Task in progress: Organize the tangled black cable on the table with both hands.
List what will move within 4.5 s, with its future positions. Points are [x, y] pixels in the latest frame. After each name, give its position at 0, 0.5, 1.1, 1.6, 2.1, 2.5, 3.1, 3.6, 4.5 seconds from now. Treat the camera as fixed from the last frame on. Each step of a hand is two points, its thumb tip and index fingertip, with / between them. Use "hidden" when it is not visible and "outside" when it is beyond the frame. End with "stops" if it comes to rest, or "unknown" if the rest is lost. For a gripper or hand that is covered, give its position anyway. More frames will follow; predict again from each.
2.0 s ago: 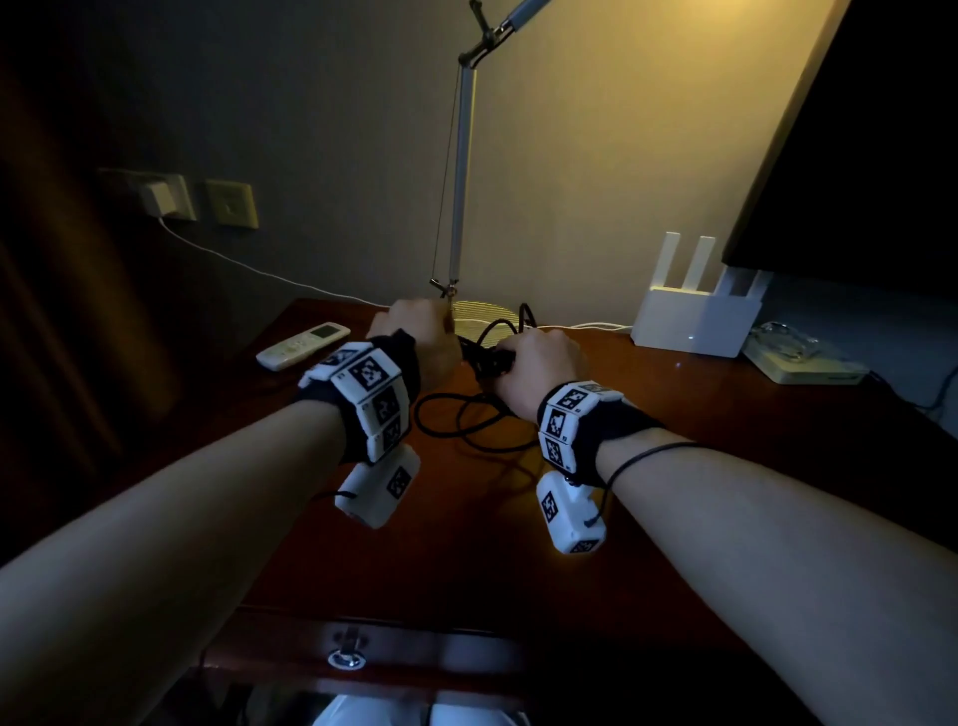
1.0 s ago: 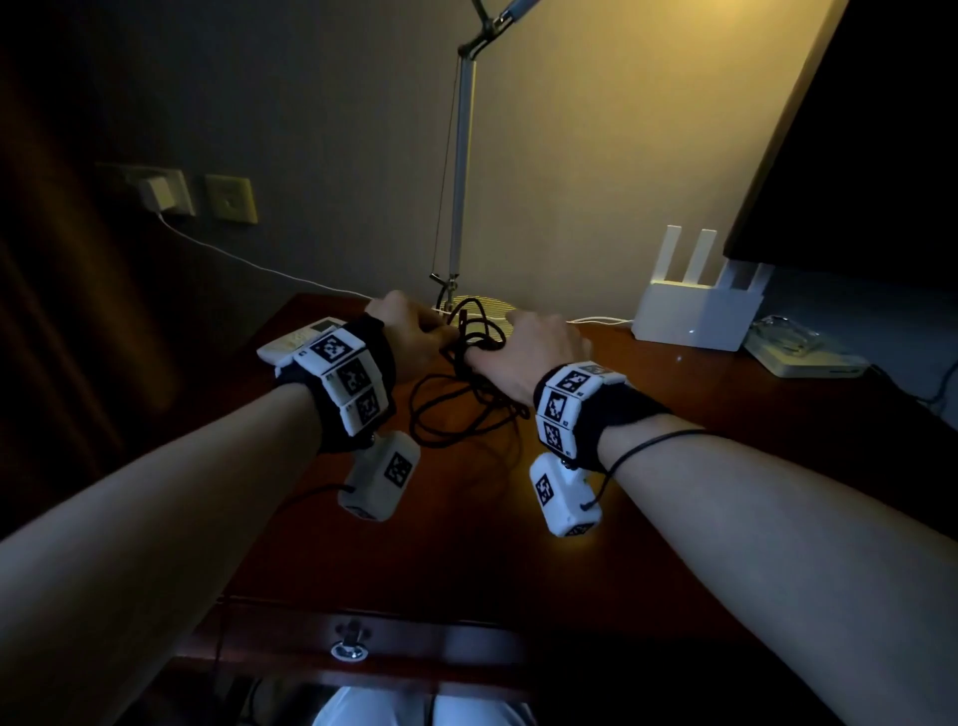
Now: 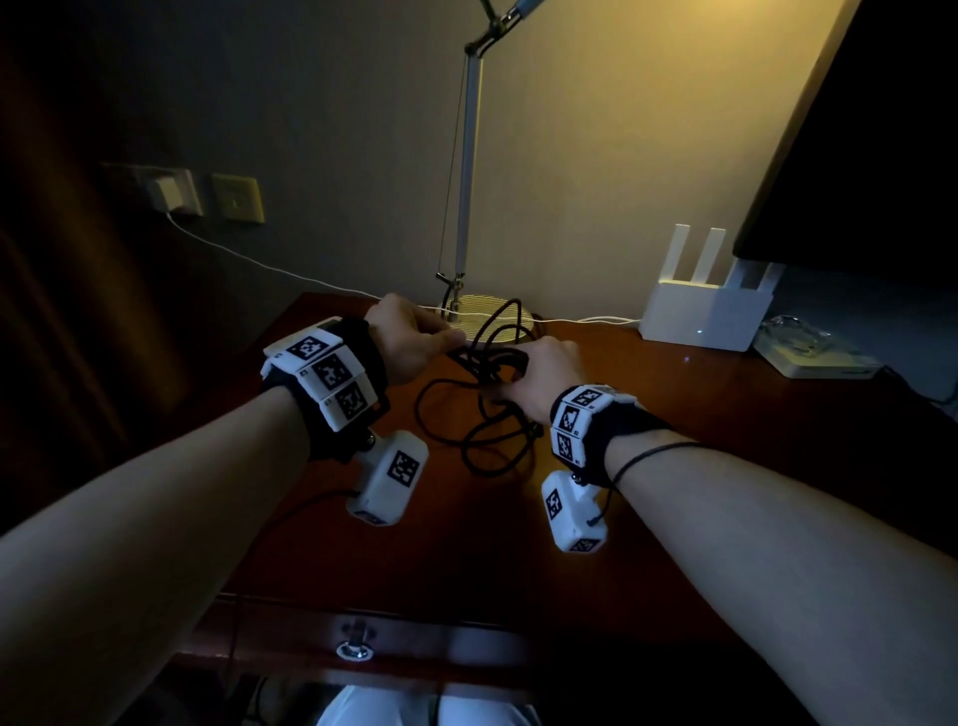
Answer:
tangled black cable: [484, 383] [474, 391] [465, 388] [465, 403] [452, 412] [472, 389] [467, 405] [488, 383] [478, 387]
left hand: [461, 330]/[458, 336] [458, 329]/[452, 342] [455, 324]/[449, 338] [457, 331]/[454, 342] [448, 313]/[447, 330] [391, 243]/[397, 263] [441, 341]/[451, 325] [427, 316]/[429, 316] [473, 355]/[460, 371]
right hand: [480, 384]/[487, 357] [461, 363]/[473, 326] [475, 351]/[481, 379] [467, 356]/[475, 379] [454, 388]/[463, 387] [501, 387]/[487, 387] [468, 381]/[470, 372] [499, 385]/[479, 357] [492, 395]/[490, 345]

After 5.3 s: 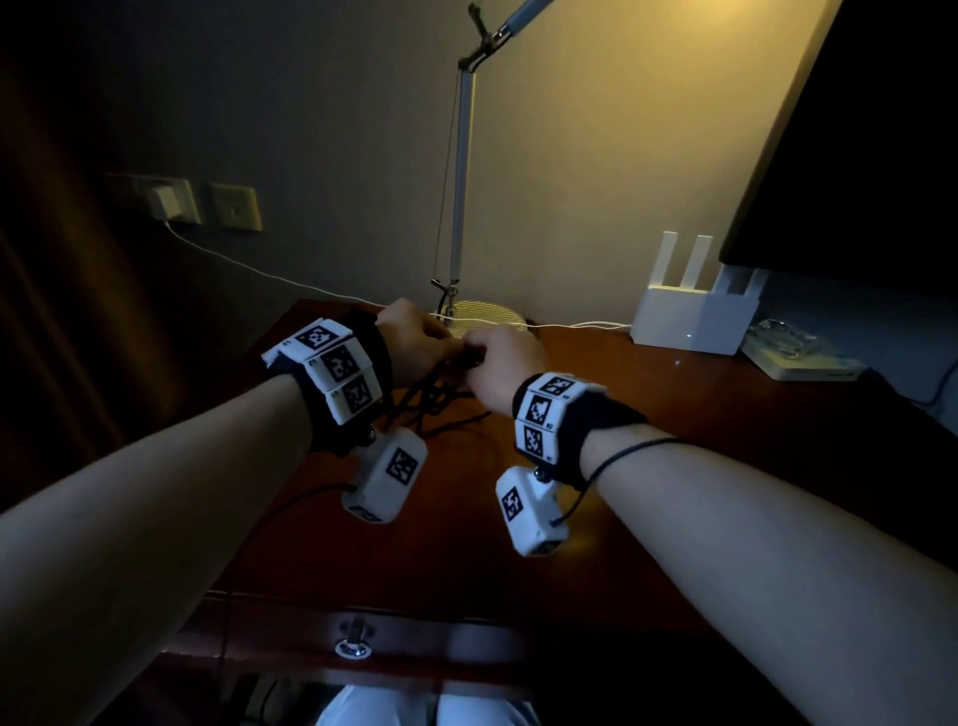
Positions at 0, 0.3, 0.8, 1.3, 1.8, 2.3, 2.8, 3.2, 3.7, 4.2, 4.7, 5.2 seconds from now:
tangled black cable: [439, 392] [443, 388] [464, 364] [466, 367] [465, 385] [476, 390] [467, 402] [470, 405] [458, 408] [455, 411] [460, 404] [462, 399]
left hand: [467, 339]/[458, 351] [468, 329]/[460, 338] [455, 308]/[444, 320] [453, 297]/[453, 307] [453, 345]/[448, 330] [479, 378]/[479, 363] [473, 367]/[472, 360] [469, 364]/[462, 363] [440, 359]/[432, 364] [438, 360]/[436, 358] [412, 380]/[411, 361] [392, 373]/[404, 359]
right hand: [459, 370]/[452, 360] [475, 348]/[462, 337] [478, 358]/[467, 345] [479, 360]/[482, 334] [485, 343]/[482, 351] [495, 355]/[490, 365] [471, 372]/[473, 352] [489, 382]/[494, 366] [489, 383]/[509, 373] [464, 401]/[460, 348] [500, 396]/[521, 382] [501, 391]/[535, 383]

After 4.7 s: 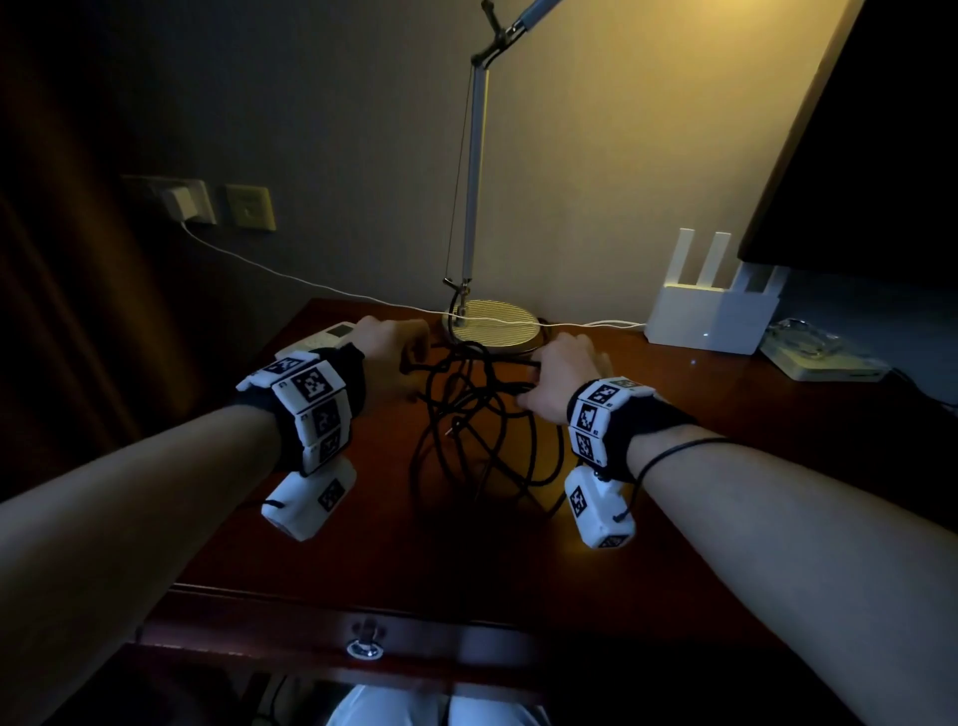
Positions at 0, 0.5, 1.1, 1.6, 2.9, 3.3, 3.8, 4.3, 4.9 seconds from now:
tangled black cable: [472, 404] [474, 399] [477, 408] [489, 406] [461, 390] [462, 392] [462, 392] [448, 403] [440, 432]
left hand: [424, 381]/[423, 361] [404, 373]/[416, 359] [422, 375]/[433, 356] [458, 376]/[457, 367] [450, 363]/[439, 358] [456, 364]/[450, 350] [446, 369]/[433, 358] [433, 366]/[417, 292] [414, 442]/[421, 433]
right hand: [512, 396]/[534, 382] [513, 392]/[547, 384] [496, 328]/[491, 331] [575, 321]/[580, 342] [458, 325]/[472, 271] [478, 357]/[445, 332] [498, 382]/[482, 339] [466, 389]/[457, 381] [458, 428]/[468, 424]

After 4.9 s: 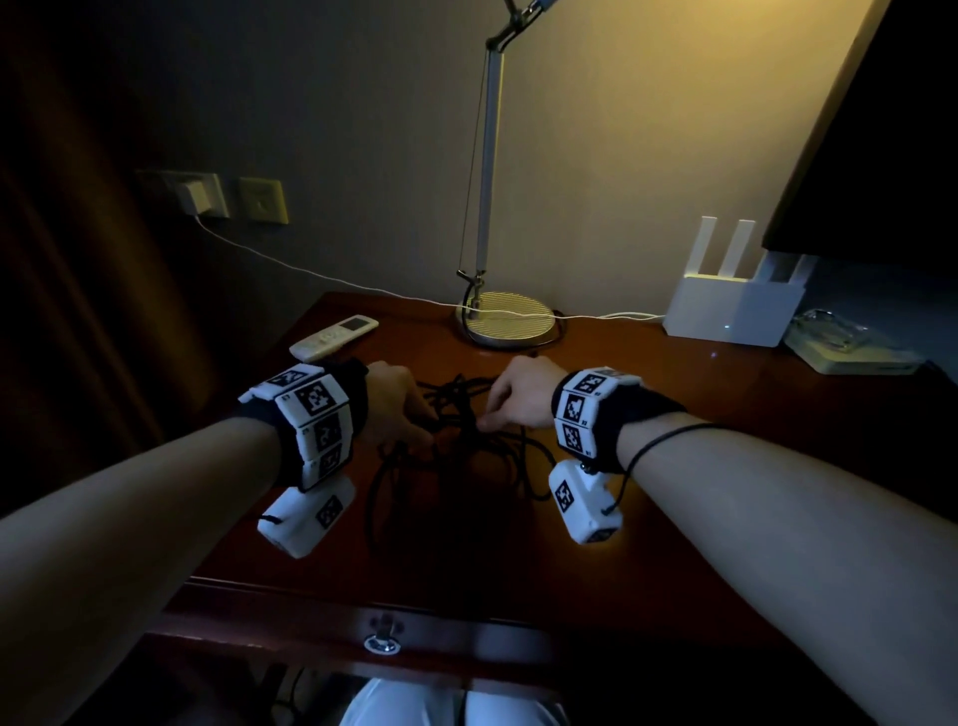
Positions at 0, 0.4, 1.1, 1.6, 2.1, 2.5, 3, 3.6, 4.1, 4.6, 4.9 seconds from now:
tangled black cable: [457, 427] [463, 435] [480, 430] [475, 432] [470, 426] [471, 417] [467, 417] [479, 416] [482, 412] [482, 420] [477, 425]
left hand: [430, 437]/[437, 428] [432, 498]/[433, 482] [464, 434]/[444, 428] [456, 447]/[439, 434] [455, 436]/[446, 411] [460, 412]/[457, 388] [465, 412]/[468, 366] [470, 422]/[464, 418] [477, 403]/[472, 411] [470, 395]/[459, 396] [467, 399]/[456, 402]
right hand: [474, 423]/[484, 419] [475, 468]/[485, 440] [488, 483]/[508, 435] [492, 462]/[497, 410] [490, 414]/[486, 402] [497, 396]/[484, 383] [474, 383]/[481, 379] [482, 370]/[491, 368] [495, 368]/[508, 348] [463, 362]/[458, 322] [471, 404]/[467, 365]

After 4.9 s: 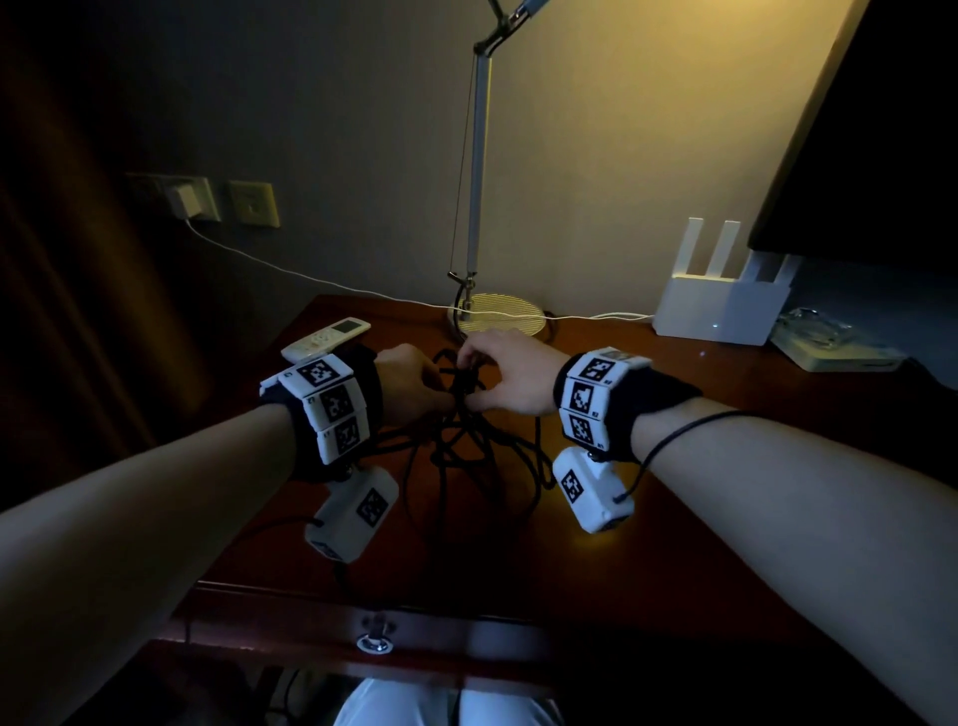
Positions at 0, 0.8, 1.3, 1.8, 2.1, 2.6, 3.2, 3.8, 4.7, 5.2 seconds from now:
left hand: [457, 399]/[446, 402] [456, 398]/[454, 401] [453, 396]/[446, 400] [452, 362]/[445, 376] [457, 360]/[452, 372] [460, 439]/[464, 428] [456, 390]/[463, 376] [434, 356]/[427, 371] [481, 360]/[477, 362] [437, 336]/[427, 335]
right hand: [461, 404]/[456, 365] [465, 387]/[476, 381] [479, 368]/[508, 387] [467, 409]/[464, 390] [462, 420]/[461, 410] [468, 364]/[474, 390] [472, 383]/[475, 402] [514, 396]/[490, 365] [492, 362]/[491, 350] [490, 474]/[523, 451]

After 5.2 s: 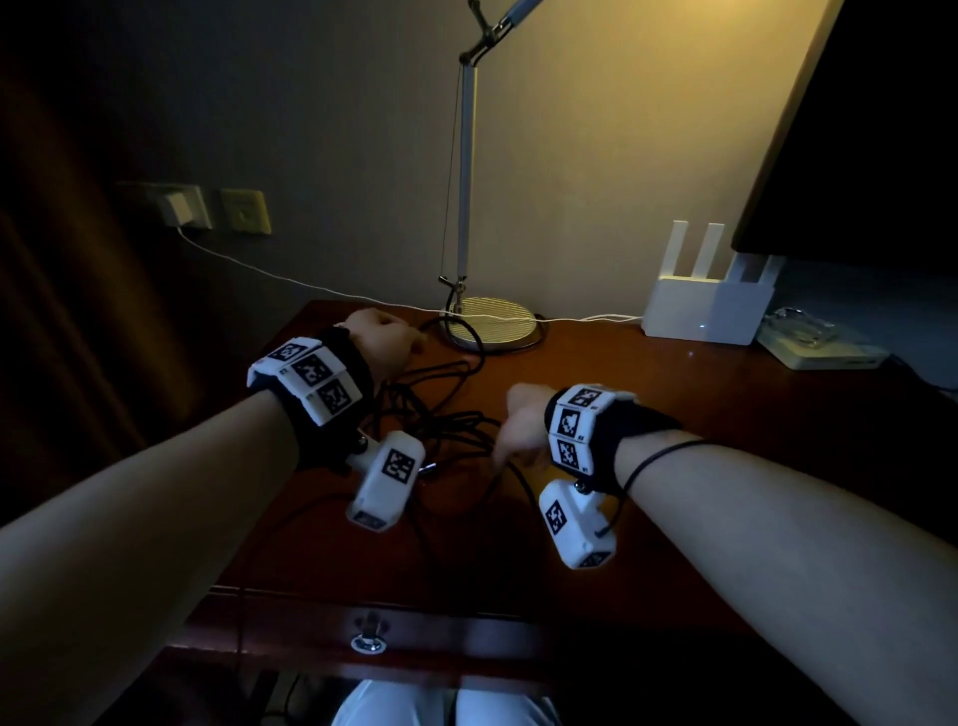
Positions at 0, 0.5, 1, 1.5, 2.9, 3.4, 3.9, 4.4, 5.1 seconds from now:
tangled black cable: [442, 419] [437, 406] [445, 412] [415, 397] [452, 419] [470, 407] [441, 407] [461, 398] [449, 388]
left hand: [426, 339]/[416, 338] [411, 362]/[401, 367] [446, 311]/[451, 301] [327, 275]/[305, 236] [465, 411]/[455, 414] [463, 447]/[454, 376] [452, 381]/[436, 376] [458, 316]/[459, 324] [428, 250]/[421, 256]
right hand: [480, 473]/[513, 450] [512, 365]/[513, 378] [461, 319]/[464, 304] [469, 314]/[470, 336] [526, 387]/[531, 378] [520, 386]/[519, 382] [496, 393]/[485, 369] [506, 383]/[482, 322] [487, 331]/[490, 333]

